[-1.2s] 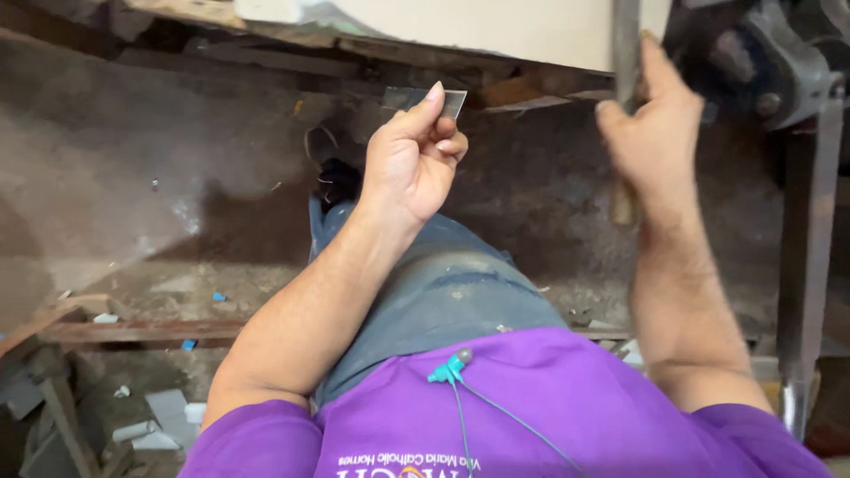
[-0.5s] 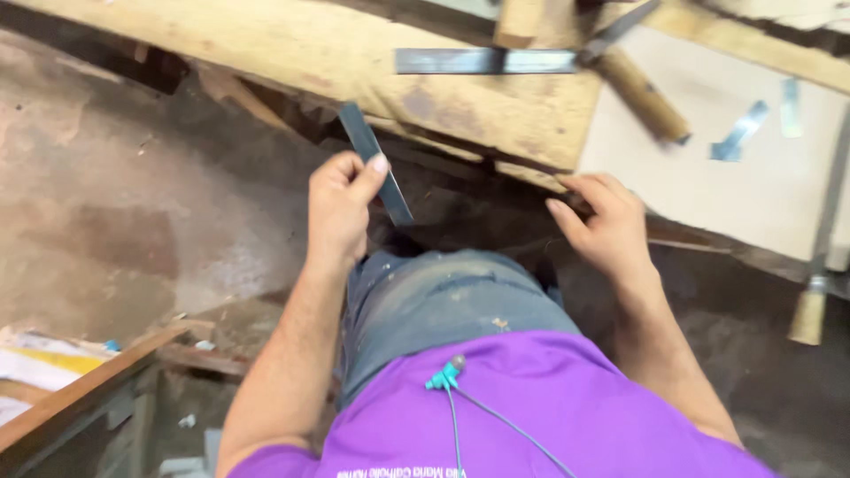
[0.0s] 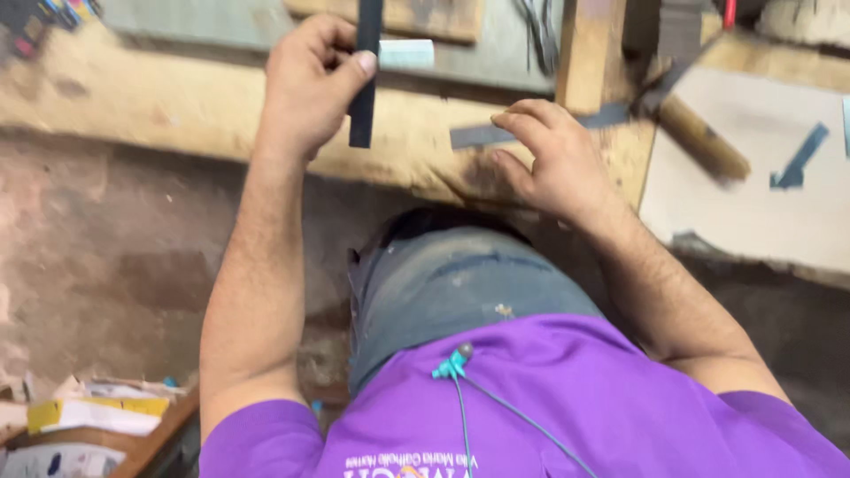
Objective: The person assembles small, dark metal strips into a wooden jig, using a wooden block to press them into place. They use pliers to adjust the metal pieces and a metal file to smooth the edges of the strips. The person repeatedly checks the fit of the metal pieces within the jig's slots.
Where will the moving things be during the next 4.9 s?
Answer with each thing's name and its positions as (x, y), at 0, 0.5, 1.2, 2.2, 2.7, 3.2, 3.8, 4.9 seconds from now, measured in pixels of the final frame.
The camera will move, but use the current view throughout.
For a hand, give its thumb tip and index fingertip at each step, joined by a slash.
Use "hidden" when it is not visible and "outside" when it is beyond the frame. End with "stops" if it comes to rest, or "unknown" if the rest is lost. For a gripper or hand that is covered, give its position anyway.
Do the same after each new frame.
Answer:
dark metal strip: (365, 69) outside (415, 15) (420, 23) outside (412, 4) (410, 24) (390, 23)
long wooden block: (587, 50) (587, 50) (587, 50) (587, 50) (587, 50) (587, 50) (587, 38) (558, 29)
left hand: (369, 65)/(365, 55) outside (399, 22)/(420, 2) (398, 25)/(418, 22) outside outside (375, 17)/(376, 14) (351, 19)/(368, 18)
right hand: (499, 157)/(500, 119) (470, 127)/(490, 66) (464, 124)/(491, 67) (449, 116)/(471, 81) (457, 123)/(480, 85) (564, 80)/(580, 59) (565, 60)/(622, 39) (465, 30)/outside

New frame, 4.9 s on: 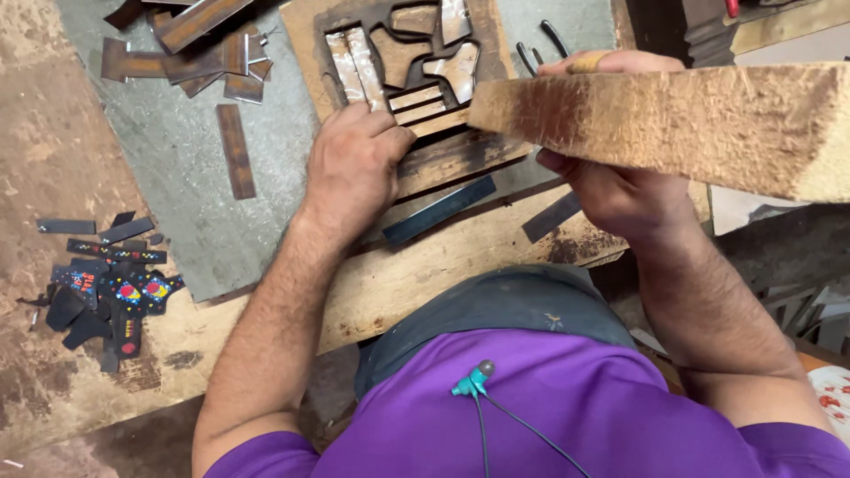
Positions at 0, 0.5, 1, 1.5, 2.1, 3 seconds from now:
dark metal strip: (428, 139) (426, 142) (427, 140) (424, 138) (435, 123) (435, 123)
long wooden block: (664, 125) (546, 143) (573, 133) (548, 118) (554, 113) (638, 33)
left hand: (388, 148)/(404, 142) (395, 145)/(409, 141) (393, 142)/(408, 143) (407, 136)/(410, 135) (361, 141)/(350, 140) (362, 135)/(349, 131)
right hand: (532, 140)/(572, 78) (526, 152)/(581, 75) (509, 153)/(555, 81) (482, 145)/(492, 99) (485, 141)/(491, 102) (597, 14)/outside

